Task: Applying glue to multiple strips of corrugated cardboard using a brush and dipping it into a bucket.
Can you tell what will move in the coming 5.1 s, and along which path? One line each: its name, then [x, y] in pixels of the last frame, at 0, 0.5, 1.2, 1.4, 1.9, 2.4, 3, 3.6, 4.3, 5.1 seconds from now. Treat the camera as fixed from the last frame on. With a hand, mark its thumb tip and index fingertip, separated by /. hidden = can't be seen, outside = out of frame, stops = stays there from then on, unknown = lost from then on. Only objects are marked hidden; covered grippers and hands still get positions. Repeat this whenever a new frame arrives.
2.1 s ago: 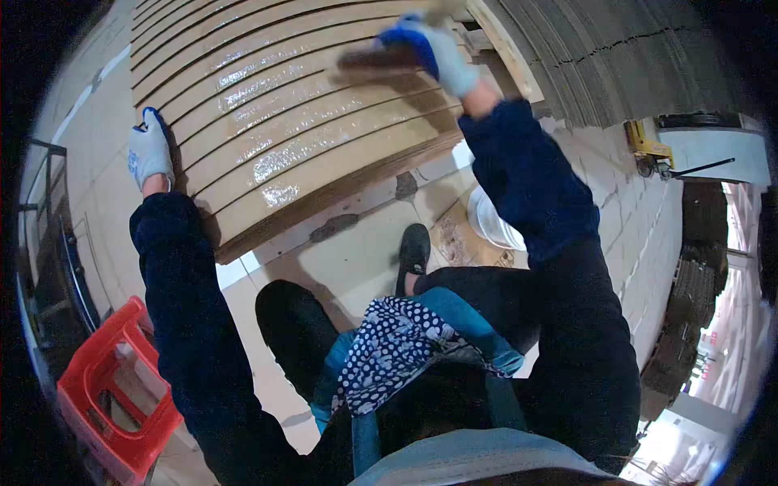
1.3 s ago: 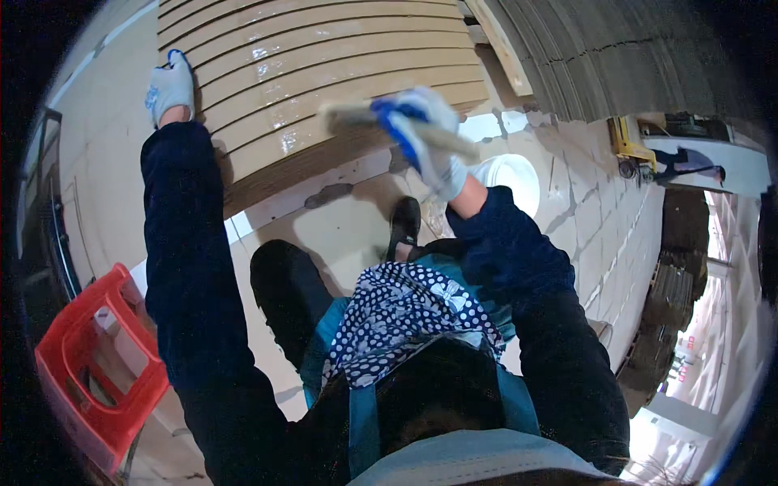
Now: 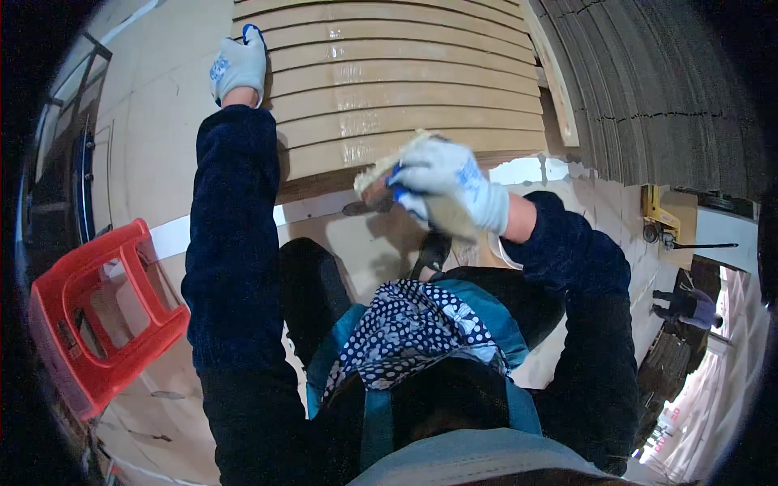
wooden-handled glue brush: [411, 185] [375, 73] [448, 92] [484, 106] [503, 90] [518, 178] [439, 211] [492, 246] [484, 259] [485, 256]
fanned stack of brown cardboard sheets: [389, 49] [389, 49] [389, 49] [389, 49] [389, 49] [389, 49] [389, 49] [389, 49] [389, 49] [402, 17]
left hand: [252, 28]/[238, 49] [247, 35]/[231, 57] [244, 33]/[229, 57] [245, 32]/[231, 55] [244, 31]/[229, 54] [248, 26]/[231, 47] [240, 25]/[229, 51] [243, 26]/[230, 48] [239, 32]/[223, 50] [229, 136]/[229, 125]
right hand: [404, 174]/[398, 161] [368, 76]/[365, 69] [445, 103]/[439, 88] [487, 110]/[481, 97] [502, 87]/[493, 77] [516, 173]/[510, 163] [417, 219]/[418, 200] [494, 245]/[496, 241] [476, 263]/[474, 260] [529, 101]/[521, 111]

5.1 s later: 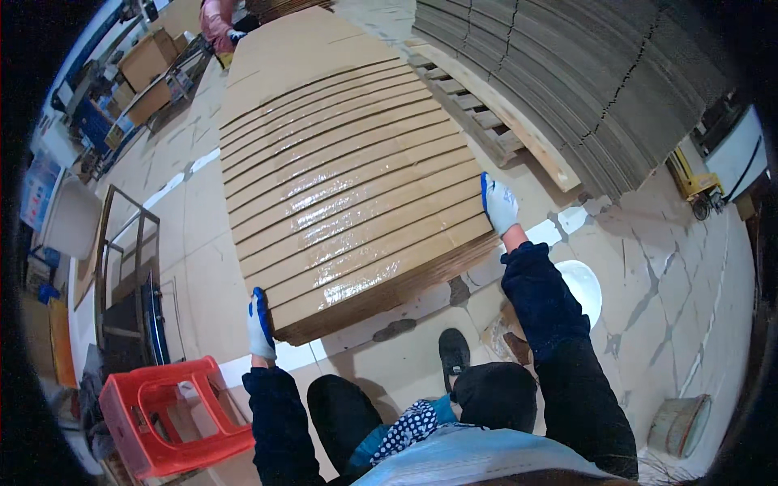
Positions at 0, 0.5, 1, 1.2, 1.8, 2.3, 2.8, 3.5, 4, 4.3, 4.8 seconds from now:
fanned stack of brown cardboard sheets: [340, 170] [346, 166] [336, 159] [335, 156] [328, 154] stops

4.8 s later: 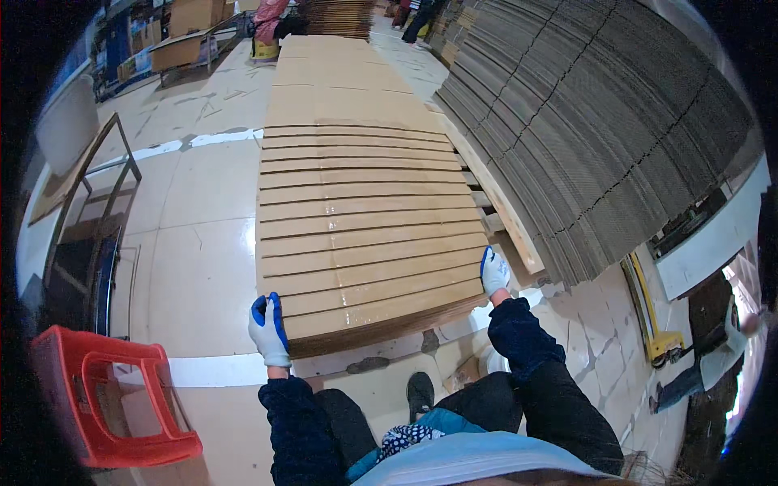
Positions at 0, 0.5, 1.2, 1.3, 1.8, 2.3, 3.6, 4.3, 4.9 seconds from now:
left hand: [272, 297]/[269, 297] [271, 297]/[267, 297] [269, 298]/[269, 298] [270, 297]/[270, 297] [270, 296]/[268, 297] [262, 293]/[263, 303] [256, 298]/[257, 299] [267, 311]/[267, 306] [259, 310]/[260, 304]

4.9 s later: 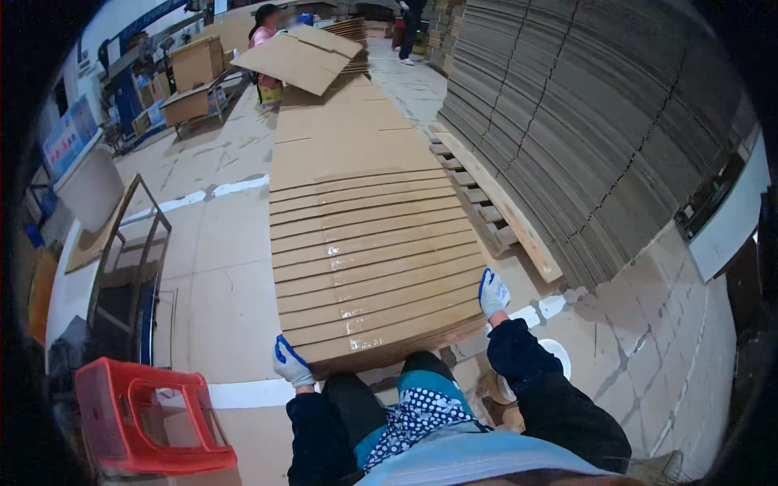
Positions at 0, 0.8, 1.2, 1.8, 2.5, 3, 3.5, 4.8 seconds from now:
fanned stack of brown cardboard sheets: [367, 228] [370, 230] [380, 231] [374, 236] [382, 266] [383, 266] stops
left hand: [280, 340]/[281, 335] [289, 341]/[277, 354] [289, 331]/[276, 346] [263, 331]/[268, 330] [267, 325]/[269, 334] [284, 339]/[272, 348] [263, 334]/[268, 332] [268, 335]/[276, 336]
right hand: [488, 270]/[489, 280] [479, 287]/[484, 295] [484, 284]/[492, 289] [493, 277]/[491, 277] [487, 271]/[487, 279] [485, 292]/[493, 296] [499, 280]/[492, 285] [502, 281]/[493, 282]

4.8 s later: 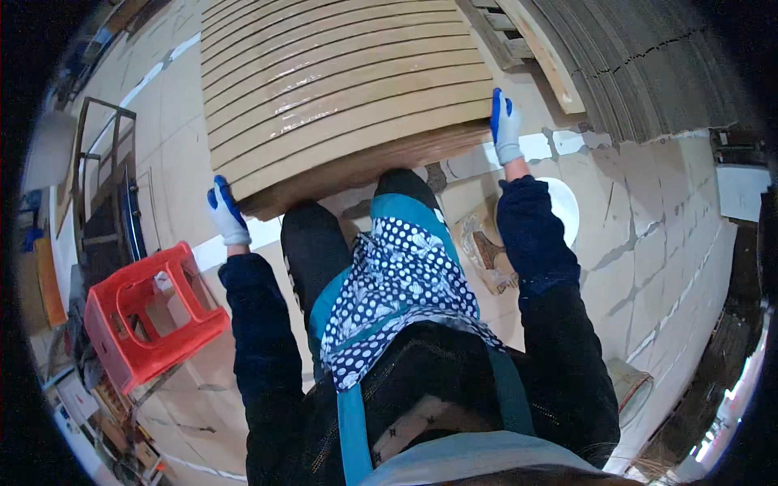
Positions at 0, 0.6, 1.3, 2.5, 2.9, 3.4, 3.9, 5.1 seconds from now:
fanned stack of brown cardboard sheets: [340, 70] [340, 73] [332, 65] [325, 54] [328, 44] [334, 50] [336, 74] [340, 75]
left hand: [215, 180]/[225, 177] [214, 167]/[217, 180] [217, 135]/[226, 145] [213, 147]/[217, 151] [237, 186]/[235, 203] [220, 184]/[224, 177] [220, 173]/[229, 183] [217, 184]/[223, 178]
right hand: [504, 91]/[493, 91] [488, 81]/[495, 93] [467, 58]/[474, 63] [465, 59]/[467, 65] [482, 108]/[488, 108] [499, 89]/[492, 97] [483, 86]/[485, 99] [497, 93]/[488, 100]

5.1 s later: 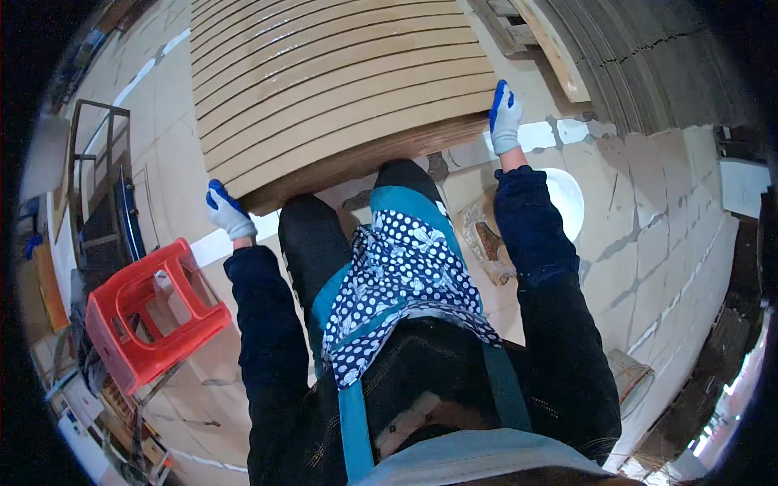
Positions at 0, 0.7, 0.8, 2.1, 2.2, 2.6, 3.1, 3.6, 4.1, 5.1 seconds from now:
fanned stack of brown cardboard sheets: [334, 63] [328, 66] [328, 66] [333, 72] [333, 71] [330, 64] [314, 26] [312, 42] [325, 57] [330, 72]
left hand: [211, 182]/[217, 175] [191, 196]/[208, 203] [205, 189]/[220, 200] [222, 169]/[228, 181] [223, 170]/[228, 182] [216, 162]/[218, 176] [224, 144]/[228, 159] [206, 114]/[215, 120] [209, 121]/[216, 127] [242, 182]/[233, 198]
right hand: [501, 81]/[492, 87] [502, 82]/[508, 88] [499, 86]/[505, 91] [487, 74]/[489, 88] [488, 74]/[489, 88] [496, 77]/[502, 74] [475, 64]/[480, 62] [441, 24]/[458, 25] [449, 26]/[466, 25] [486, 104]/[486, 94]

